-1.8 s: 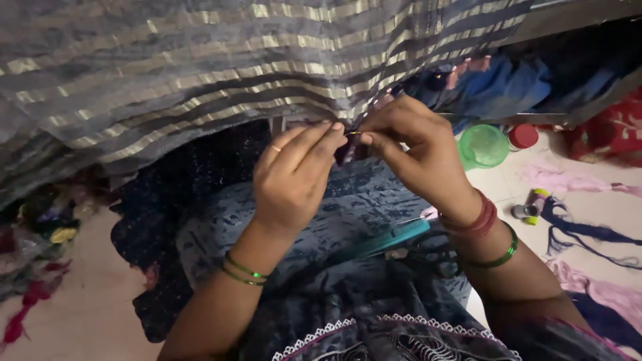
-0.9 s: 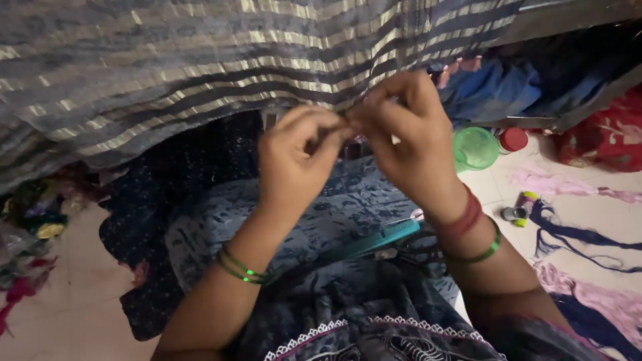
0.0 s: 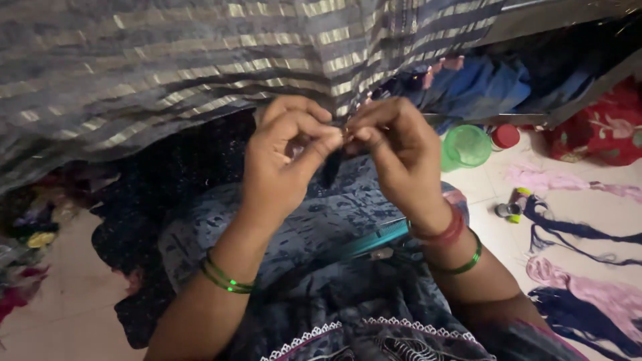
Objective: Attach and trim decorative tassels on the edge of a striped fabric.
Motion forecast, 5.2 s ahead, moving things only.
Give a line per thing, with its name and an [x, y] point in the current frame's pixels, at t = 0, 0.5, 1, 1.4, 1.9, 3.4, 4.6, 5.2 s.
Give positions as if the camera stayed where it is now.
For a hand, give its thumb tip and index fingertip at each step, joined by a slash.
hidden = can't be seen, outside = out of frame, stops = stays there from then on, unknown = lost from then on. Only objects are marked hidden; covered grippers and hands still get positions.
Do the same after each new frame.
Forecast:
black-handled scissors: [383, 253] [383, 253] [376, 243] [430, 271] [379, 176] [414, 192] [379, 253] [379, 253]
grey fabric with gold stripes: [261, 55] [269, 68] [219, 85] [177, 98] [224, 69] [241, 58] [255, 47] [255, 61]
navy thread tassel: [332, 165] [344, 128] [333, 119] [325, 111] [315, 109] hidden [330, 110] [357, 139]
gold thread piece: [344, 130] [323, 120] [307, 111] [314, 113] [300, 120] hidden hidden hidden
left hand: [333, 139]/[327, 136] [333, 141]/[329, 138] [311, 131]/[304, 134] [312, 123]/[309, 117] [292, 127]/[288, 131] [292, 143]/[300, 143] [314, 102]/[326, 102] [325, 136]/[332, 132]
right hand: [365, 129]/[367, 125] [356, 148]/[359, 144] [413, 267]/[402, 247] [464, 301]/[440, 274] [407, 228]/[419, 222] [433, 229]/[436, 207] [357, 141]/[363, 140] [355, 141]/[344, 139]

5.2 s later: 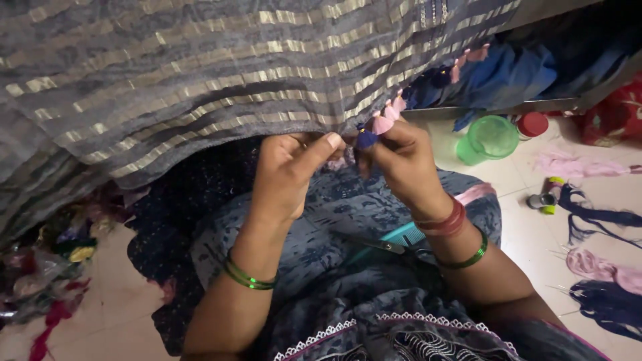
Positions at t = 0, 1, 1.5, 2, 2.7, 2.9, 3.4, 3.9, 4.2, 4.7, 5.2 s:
grey fabric with gold stripes: [261, 72] [261, 68] [266, 58] [264, 68] [264, 71] [265, 69] [263, 63] [265, 75] [274, 83] [273, 72] [270, 52]
navy thread tassel: [366, 139] [374, 140] hidden hidden hidden hidden [357, 130] [364, 131] [355, 118] [364, 135] [334, 134]
navy thread bundle with needle: hidden [346, 156] [358, 151] [344, 137] [361, 106] [367, 127] [339, 145] [343, 138] [334, 131] [344, 153] [310, 151]
left hand: [333, 139]/[340, 135] [334, 126]/[349, 146] [347, 117]/[350, 137] [336, 118]/[351, 127] [338, 120]/[351, 121] [345, 131]/[345, 134] [338, 142]/[351, 146] [331, 137]/[337, 133] [338, 131]/[339, 131] [338, 141]/[343, 146] [303, 139]/[307, 133]
right hand: [363, 142]/[353, 141] [349, 145]/[349, 132] [365, 123]/[373, 112] [384, 95]/[399, 91] [426, 71]/[431, 65] [420, 116]/[429, 105] [359, 178]/[363, 155] [345, 143]/[336, 144] [345, 129]/[341, 123] [347, 149]/[338, 153] [506, 114]/[497, 93]

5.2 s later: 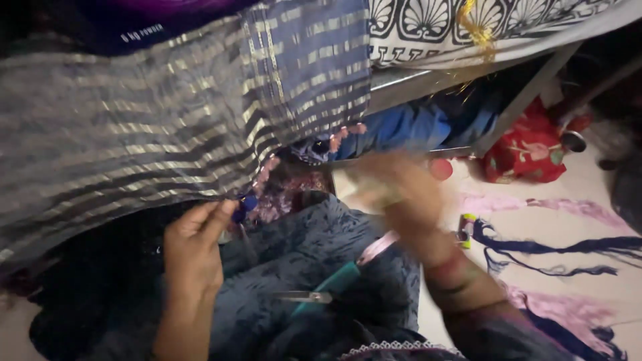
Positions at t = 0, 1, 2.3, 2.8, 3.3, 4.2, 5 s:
grey fabric with gold stripes: [191, 125] [192, 115] [163, 165] [144, 157] [126, 163] [147, 158] [144, 172]
navy thread bundle with needle: [239, 215] [260, 195] [250, 213] [248, 210] [234, 206] hidden hidden
left hand: [230, 204]/[234, 197] [250, 191]/[256, 188] [242, 204]/[253, 205] [252, 215]/[256, 206] [248, 206]/[240, 199] [242, 214]/[231, 212] [232, 205]/[226, 201]
right hand: [392, 174]/[382, 158] [299, 232]/[294, 224] [311, 275]/[297, 245] [232, 217]/[209, 216] [214, 192]/[206, 178] [229, 204]/[221, 198] [220, 181]/[221, 177]

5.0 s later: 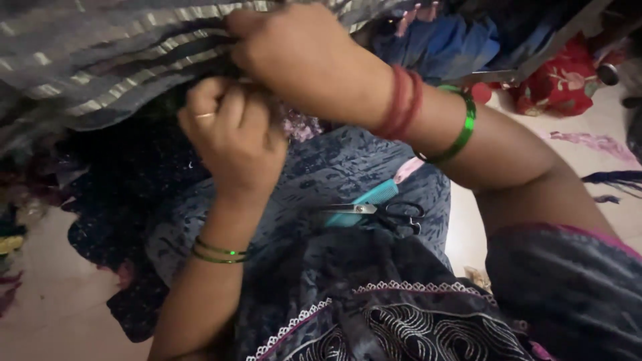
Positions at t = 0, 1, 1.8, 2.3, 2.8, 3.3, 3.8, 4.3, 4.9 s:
grey fabric with gold stripes: [171, 42] [194, 47] [193, 41] [199, 37] [191, 39] [191, 39] [199, 31] [197, 36] [191, 32]
navy thread bundle with needle: hidden [287, 102] [278, 97] [290, 107] [287, 106] [285, 105] [287, 106] [287, 113] [304, 87]
gold thread piece: hidden [288, 105] [279, 94] hidden hidden hidden [292, 102] [285, 112] [274, 95]
left hand: [271, 96]/[266, 88] [265, 89]/[275, 102] [262, 101]/[262, 98] [289, 116]/[282, 108] [273, 114]/[270, 114] [282, 127]/[282, 120] [286, 129]/[296, 115] [275, 119]/[269, 120] [284, 103]/[284, 95]
right hand: [257, 65]/[259, 60] [292, 92]/[296, 98] [289, 94]/[295, 98] [315, 111]/[300, 106] [295, 118]/[271, 99] [289, 87]/[282, 80] [306, 112]/[307, 103] [316, 110]/[299, 104] [319, 115]/[301, 101]

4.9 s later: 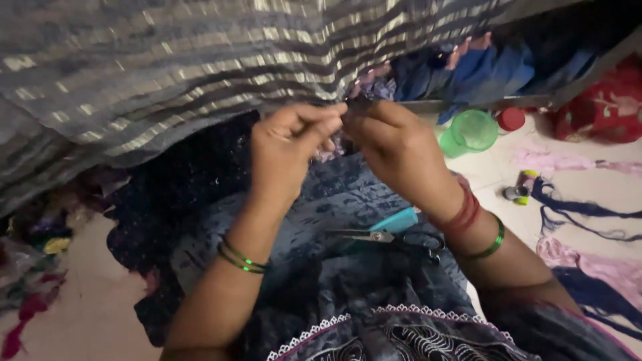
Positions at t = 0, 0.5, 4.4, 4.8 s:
grey fabric with gold stripes: [256, 55] [258, 49] [218, 113] [218, 113]
navy thread bundle with needle: [351, 108] hidden hidden [312, 132]
gold thread piece: [324, 115] [318, 102] hidden [335, 102]
left hand: [331, 121]/[332, 114] [317, 126]/[319, 123] [155, 175]/[146, 182] [294, 136]/[282, 124]
right hand: [363, 135]/[348, 121] [335, 123]/[325, 109] [414, 240]/[414, 234] [403, 315]/[392, 291]

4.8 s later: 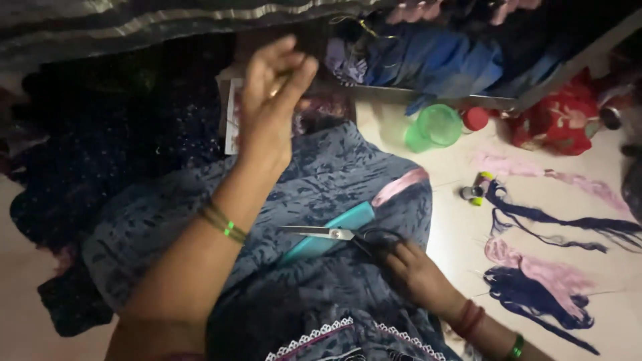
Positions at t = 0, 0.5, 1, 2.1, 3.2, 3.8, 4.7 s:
black-handled scissors: [344, 235] [382, 237] [399, 199] [427, 139] [394, 76] [386, 82] [372, 207]
grey fabric with gold stripes: [191, 20] [191, 20] [191, 20] [213, 9] [197, 12] stops
navy thread bundle with needle: [343, 35] [343, 35] [328, 50] [329, 49] [320, 68] [318, 69] hidden
gold thread piece: [356, 24] [339, 51] [325, 47] hidden hidden hidden hidden
left hand: [307, 62]/[289, 51] [319, 51]/[320, 54] [310, 54]/[313, 60] [303, 39]/[305, 35] [325, 75]/[332, 79] [326, 81]/[331, 79] [299, 143]/[306, 141]
right hand: [392, 276]/[382, 253] [417, 259]/[403, 239] [410, 251]/[412, 233] [448, 195]/[454, 183] [460, 124]/[453, 95] [444, 130]/[442, 96] [359, 208]/[352, 197]

